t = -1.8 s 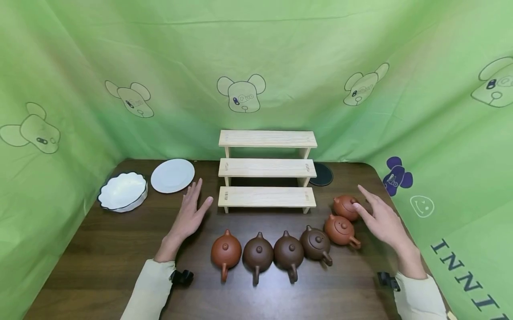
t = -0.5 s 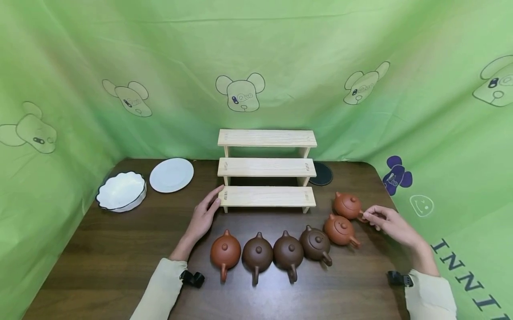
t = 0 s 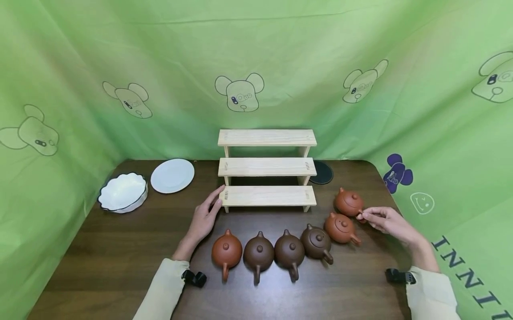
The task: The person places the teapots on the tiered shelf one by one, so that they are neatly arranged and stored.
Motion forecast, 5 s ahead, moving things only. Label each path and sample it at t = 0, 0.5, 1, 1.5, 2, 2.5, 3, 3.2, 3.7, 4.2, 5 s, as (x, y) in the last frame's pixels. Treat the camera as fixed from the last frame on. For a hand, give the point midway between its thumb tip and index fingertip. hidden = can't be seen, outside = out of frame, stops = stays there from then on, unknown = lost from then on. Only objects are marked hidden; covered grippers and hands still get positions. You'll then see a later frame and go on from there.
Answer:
red-brown clay teapot: (349, 203) (348, 203) (349, 198) (352, 192) (343, 189) (323, 184) (302, 180) (295, 174) (279, 161) (264, 146) (252, 136)
right hand: (367, 219) (365, 221) (365, 217) (368, 210) (358, 208) (338, 204) (314, 199) (305, 193) (285, 175) (267, 158) (250, 145)

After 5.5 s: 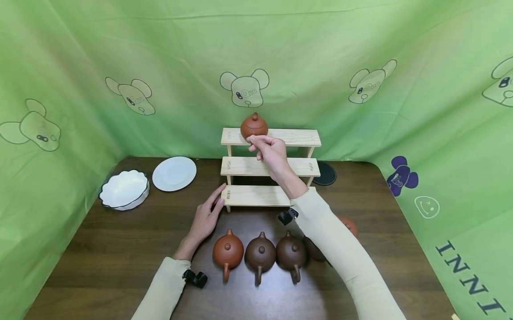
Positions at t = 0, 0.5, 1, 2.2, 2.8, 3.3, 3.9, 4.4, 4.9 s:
right hand: (252, 137) (252, 138) (254, 141) (285, 158) (312, 175) (330, 190) (356, 213) (363, 227) (366, 242)

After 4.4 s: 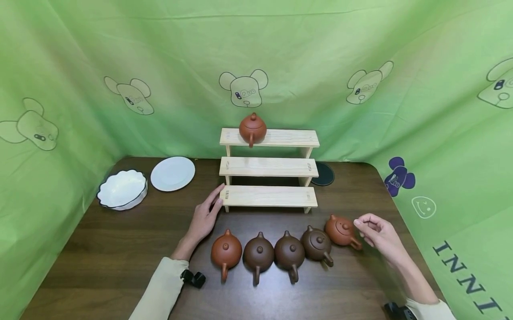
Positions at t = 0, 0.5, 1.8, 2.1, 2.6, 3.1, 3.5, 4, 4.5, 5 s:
red-brown clay teapot: (340, 231) (340, 231) (341, 232) (342, 231) (344, 217) (341, 201) (336, 192) (323, 177) (309, 165) (302, 145)
right hand: (360, 227) (364, 242) (360, 248) (361, 247) (360, 234) (355, 217) (349, 206) (334, 188) (320, 174) (312, 153)

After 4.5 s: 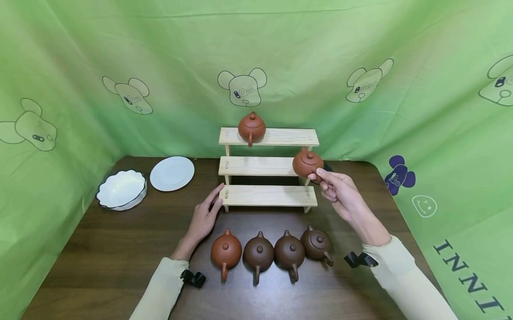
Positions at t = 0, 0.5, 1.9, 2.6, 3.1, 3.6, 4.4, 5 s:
red-brown clay teapot: (308, 164) (302, 145) (291, 130) stops
right hand: (320, 173) (311, 153) (295, 136) (295, 134) (299, 136) (309, 139) (316, 164) (326, 191)

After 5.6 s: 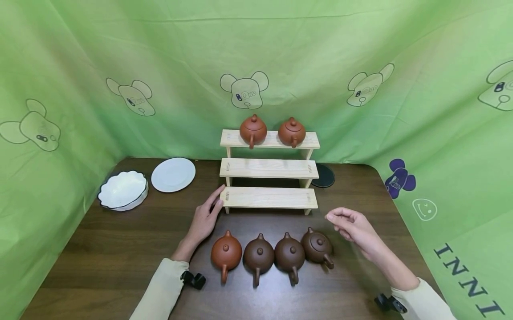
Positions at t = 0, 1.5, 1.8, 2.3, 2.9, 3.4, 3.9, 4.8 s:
dark brown clay teapot: (317, 245) (317, 245) (317, 245) (316, 245) (317, 239) (315, 226) (304, 211) (278, 188)
right hand: (332, 220) (336, 266) (330, 269) (330, 267) (332, 258) (330, 247) (316, 232) (287, 205)

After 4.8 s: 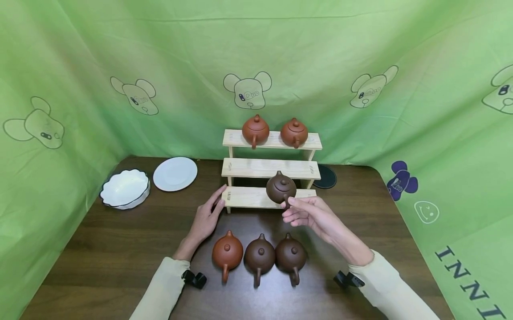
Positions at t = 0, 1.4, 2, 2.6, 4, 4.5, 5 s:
dark brown clay teapot: (281, 188) (253, 166) stops
right hand: (289, 206) (252, 179) (252, 178) (251, 175) (259, 176) (268, 184) (281, 196)

